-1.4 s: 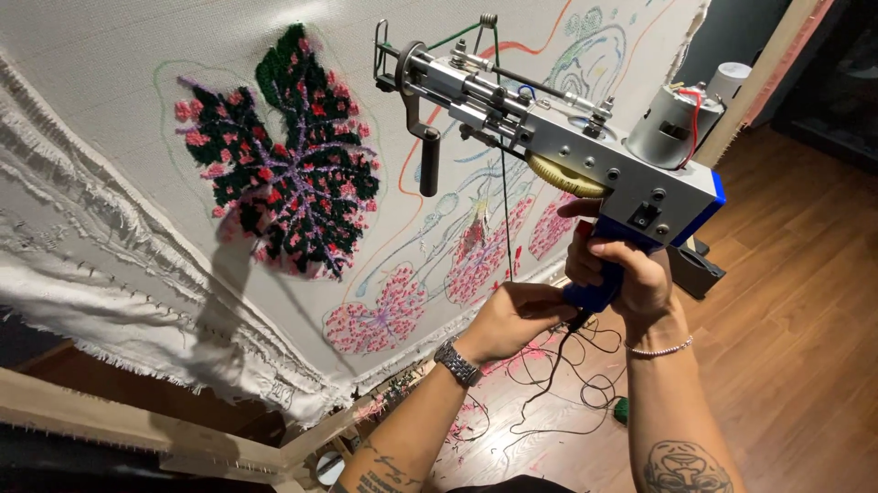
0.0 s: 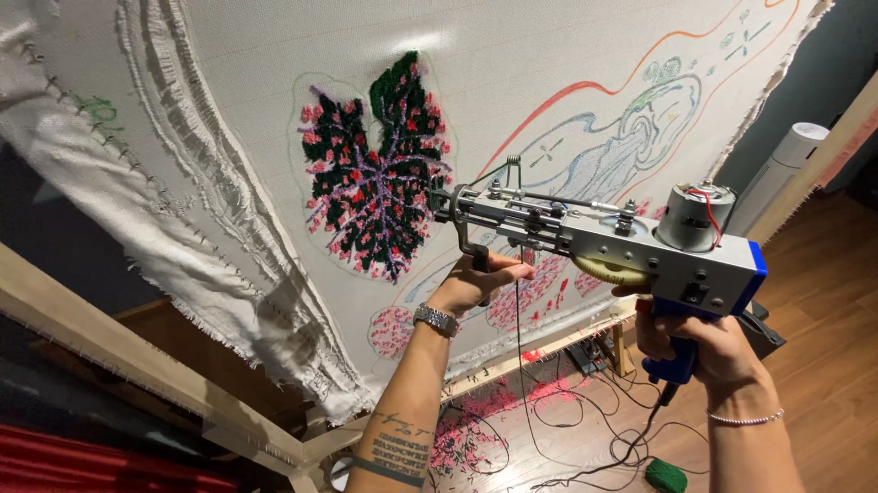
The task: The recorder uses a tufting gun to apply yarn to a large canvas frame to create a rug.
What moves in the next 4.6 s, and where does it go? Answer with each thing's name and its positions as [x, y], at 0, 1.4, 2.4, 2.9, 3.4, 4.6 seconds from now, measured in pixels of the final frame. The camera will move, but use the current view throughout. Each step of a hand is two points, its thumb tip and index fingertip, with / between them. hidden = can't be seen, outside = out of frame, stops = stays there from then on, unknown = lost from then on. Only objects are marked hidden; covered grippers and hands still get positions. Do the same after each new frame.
silver and blue tufting gun: [631, 256] [588, 159] [544, 159] [560, 159] [628, 161] [594, 167]
left hand: [524, 271]/[528, 272] [506, 156]/[479, 147] [468, 131]/[465, 128] [481, 131]/[468, 127] [522, 160]/[532, 141] [514, 164]/[513, 163]
right hand: [672, 323]/[659, 321] [590, 240]/[575, 206] [541, 232]/[535, 224] [562, 235]/[553, 215] [636, 253]/[618, 215] [603, 255]/[590, 221]

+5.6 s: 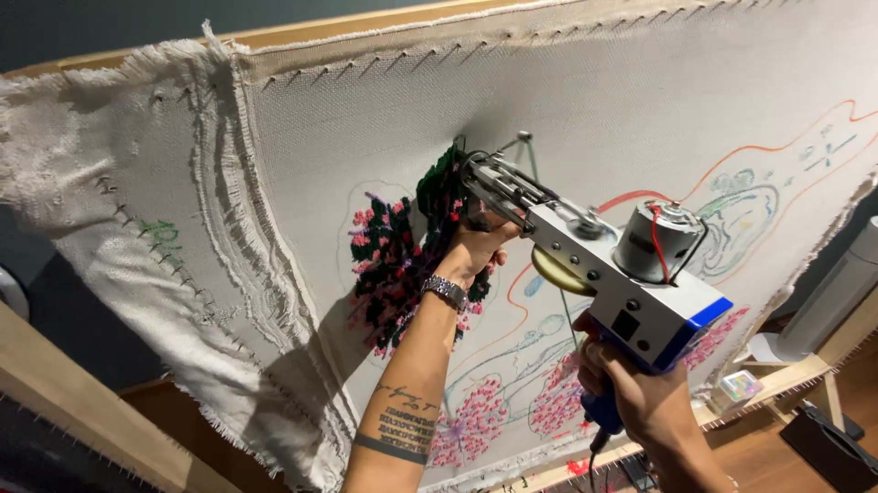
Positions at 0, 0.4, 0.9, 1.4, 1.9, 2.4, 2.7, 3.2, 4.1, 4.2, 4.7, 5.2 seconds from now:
silver and blue tufting gun: [593, 266] [604, 264] [677, 290] [677, 299] [686, 304] [699, 321] [688, 328] [678, 333] [675, 334] [672, 332] [668, 338] [673, 326]
left hand: [520, 225]/[507, 234] [523, 222]/[520, 225] [556, 255]/[577, 254] [563, 278]/[581, 285] [538, 272]/[542, 263] [463, 172]/[459, 137] [465, 170]/[460, 155] [459, 168]/[457, 164] [480, 184]/[460, 141] [482, 197]/[463, 159] [555, 324]/[561, 321] [562, 309]/[568, 315]
right hand: [592, 348]/[582, 331] [602, 350]/[593, 334] [688, 379]/[661, 339] [698, 394]/[675, 360] [704, 400]/[673, 360] [718, 425]/[690, 380] [706, 436]/[684, 391] [704, 440]/[700, 413] [699, 441]/[680, 400] [700, 439]/[676, 394] [711, 426]/[675, 396] [713, 417]/[680, 388]

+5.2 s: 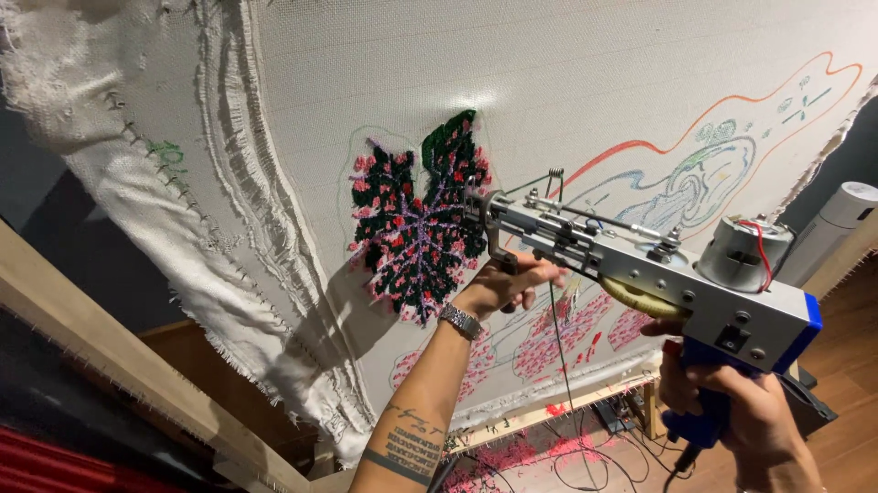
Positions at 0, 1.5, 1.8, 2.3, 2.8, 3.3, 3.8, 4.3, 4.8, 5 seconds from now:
silver and blue tufting gun: [661, 285] [569, 240] [550, 247] [552, 249] [555, 249] [622, 251] [664, 266] [631, 244] [597, 230] [578, 229]
left hand: [551, 269]/[556, 276] [498, 203]/[488, 211] [487, 205]/[478, 208] [481, 206]/[476, 218] [475, 197]/[471, 201] [521, 211]/[533, 212] [556, 232]/[555, 241] [537, 216]/[548, 226] [516, 196]/[518, 209] [506, 192]/[500, 203]
right hand: [695, 372]/[664, 344] [573, 322]/[572, 303] [549, 321]/[550, 301] [543, 326]/[537, 310] [545, 327]/[541, 308] [617, 337]/[604, 313] [664, 358]/[645, 321] [638, 336]/[621, 310] [600, 317]/[590, 291] [578, 313]/[572, 297]

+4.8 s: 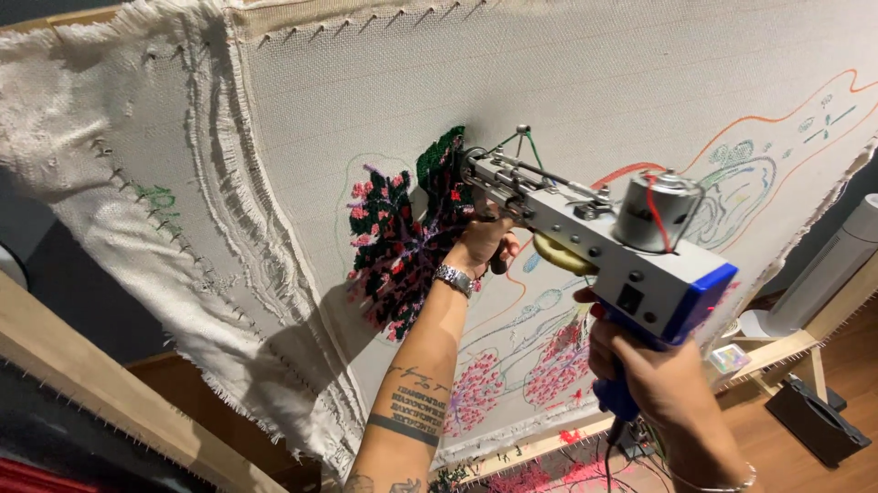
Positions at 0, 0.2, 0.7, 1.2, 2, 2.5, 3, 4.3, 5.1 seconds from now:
silver and blue tufting gun: [597, 249] [579, 248] [577, 252] [630, 262] [654, 264] [628, 255] [588, 251] [673, 262] [480, 330]
left hand: [519, 217]/[521, 230] [510, 213]/[505, 224] [510, 204]/[508, 213] [531, 228]/[525, 239] [553, 256]/[559, 260] [546, 254]/[546, 256] [519, 229]/[516, 242] [562, 247]/[570, 252] [392, 366]/[410, 381]
right hand: [597, 332]/[588, 308] [576, 328]/[570, 313] [578, 328]/[577, 317] [638, 350]/[633, 326] [669, 356]/[644, 319] [634, 341]/[619, 313] [590, 324]/[583, 311] [689, 350]/[659, 313] [541, 218]/[522, 208]

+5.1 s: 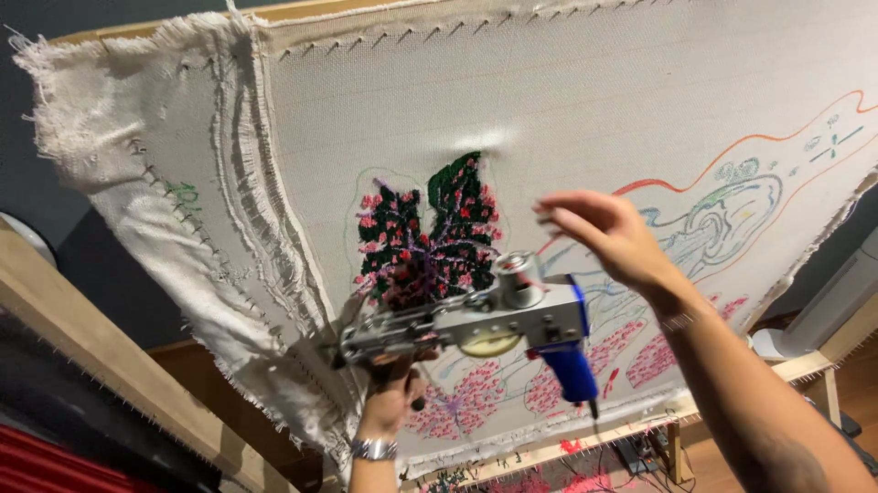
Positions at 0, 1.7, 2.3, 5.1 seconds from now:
silver and blue tufting gun: [494, 325] [451, 409] [459, 410] hidden
left hand: [407, 358]/[423, 373] [364, 457]/[377, 448] [371, 425]/[384, 416] unknown
right hand: [561, 217]/[540, 206] [463, 164]/[471, 155] [467, 161]/[477, 152] [457, 148]/[466, 145]

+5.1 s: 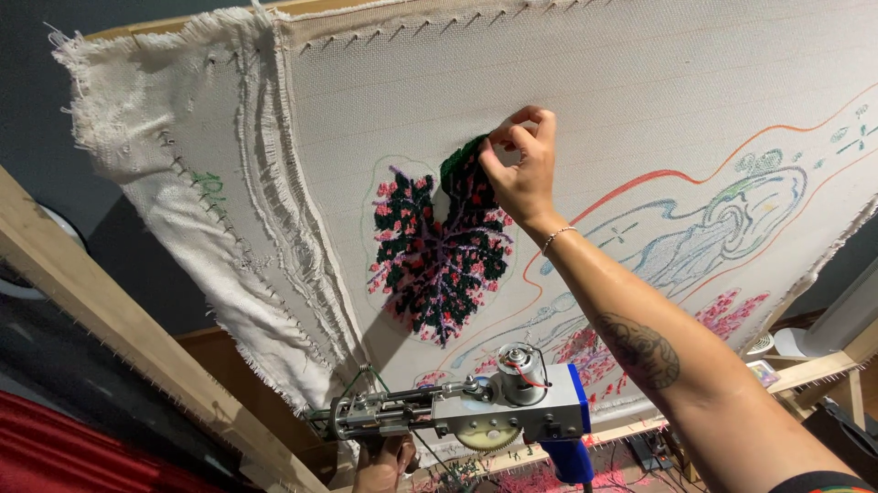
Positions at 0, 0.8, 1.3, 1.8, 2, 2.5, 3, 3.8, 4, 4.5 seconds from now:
silver and blue tufting gun: hidden hidden [513, 410] [508, 403] [519, 389] [638, 348] [703, 361] [710, 305] [714, 273] [705, 251]
right hand: [487, 144]/[496, 141] [508, 159]/[510, 164] [499, 150]/[504, 143] [530, 227]/[529, 219] [568, 284]/[549, 303] [680, 417]/[674, 409] [779, 426]/[729, 409] [730, 378]/[719, 360] [720, 347]/[715, 330] [706, 330]/[704, 313]

